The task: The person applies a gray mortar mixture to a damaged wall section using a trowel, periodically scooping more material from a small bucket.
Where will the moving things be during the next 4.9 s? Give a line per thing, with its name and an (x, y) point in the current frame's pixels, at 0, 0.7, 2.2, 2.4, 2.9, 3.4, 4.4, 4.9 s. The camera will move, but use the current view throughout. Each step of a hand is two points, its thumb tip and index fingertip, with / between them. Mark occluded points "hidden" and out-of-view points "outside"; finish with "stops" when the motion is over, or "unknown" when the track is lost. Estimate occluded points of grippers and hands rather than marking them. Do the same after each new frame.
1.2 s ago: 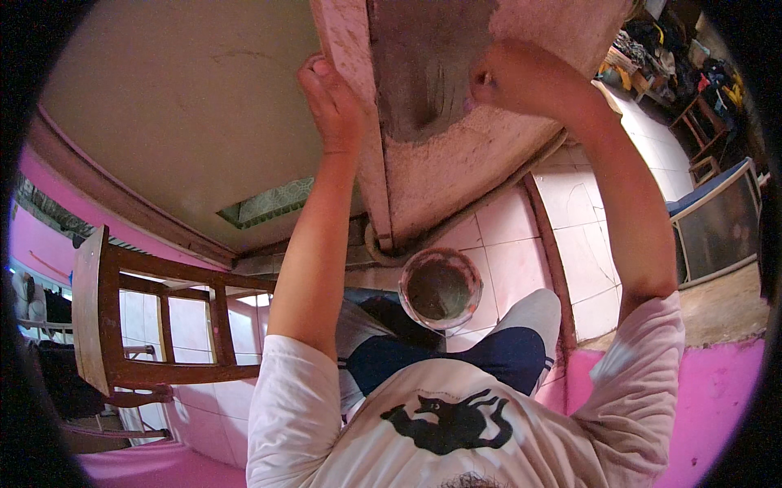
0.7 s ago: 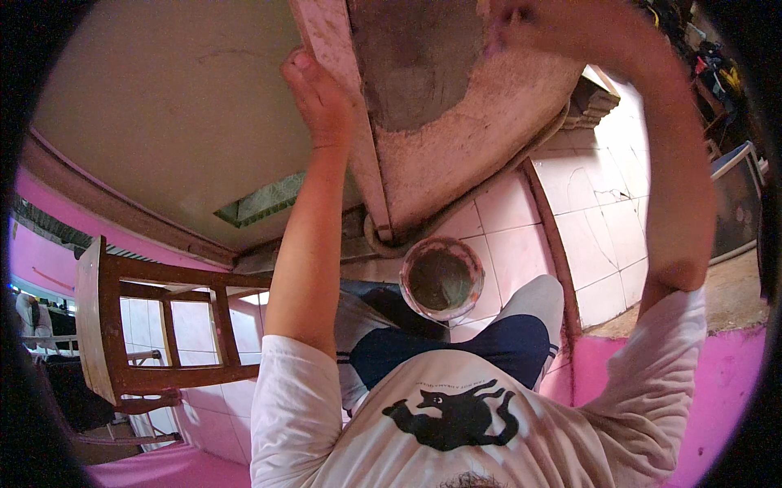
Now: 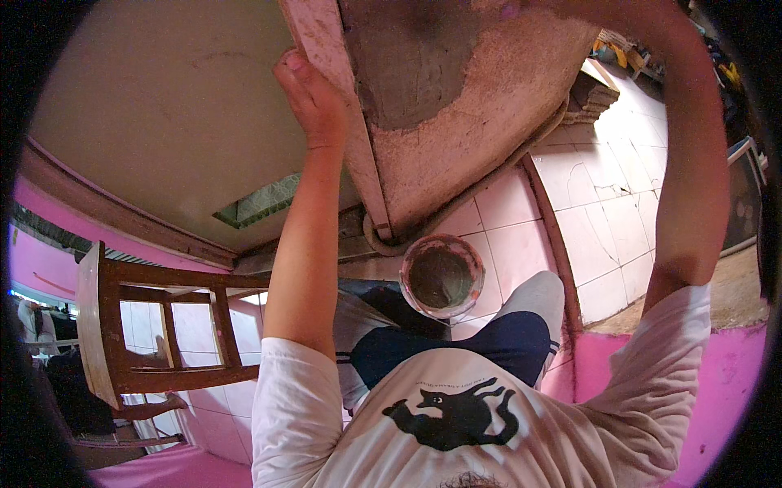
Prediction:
metal trowel with pink-purple handle: (494, 20) (466, 12) (453, 79) (470, 104) (465, 108) (459, 100) (457, 53) (444, 96)
right hand: (541, 1)/outside outside (478, 52)/(476, 43) (486, 80)/(489, 70) (482, 87)/(479, 78) (478, 67)/(477, 62) (480, 21)/(476, 15) (461, 73)/(460, 67)

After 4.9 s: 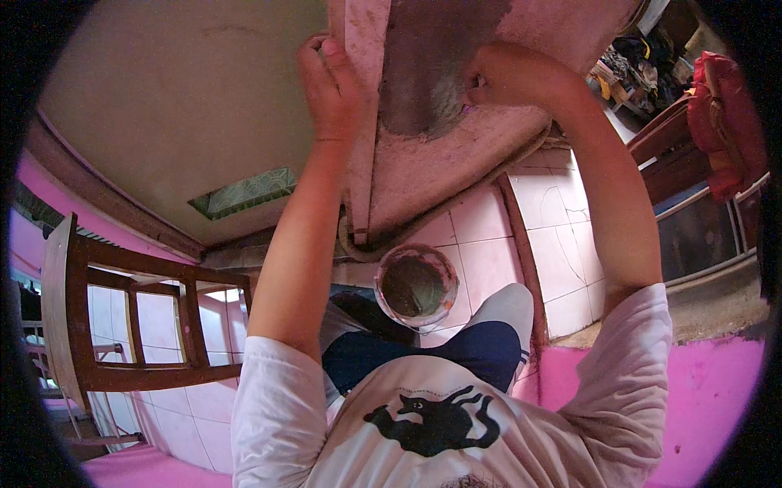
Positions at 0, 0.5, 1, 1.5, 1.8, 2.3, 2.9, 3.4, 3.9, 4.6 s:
metal trowel with pink-purple handle: (457, 110) (471, 91) (472, 47) (427, 105) (466, 33) (438, 66) outside (469, 39) (454, 247) hidden
left hand: (336, 45)/(329, 40) (332, 47)/(326, 42) (332, 47)/(328, 42) (339, 43)/(332, 39) (343, 42)/(337, 37) (342, 44)/(333, 38) (343, 45)/(336, 39) (331, 47)/(325, 42) (332, 52)/(301, 36) (374, 55)/(359, 48)
right hand: (479, 91)/(477, 85) (502, 75)/(497, 64) (517, 28)/(509, 20) (443, 92)/(456, 77) (502, 9)/(505, 2) (460, 50)/(465, 42) outside (500, 21)/(498, 14) (486, 239)/(488, 233) (440, 282)/(440, 279)

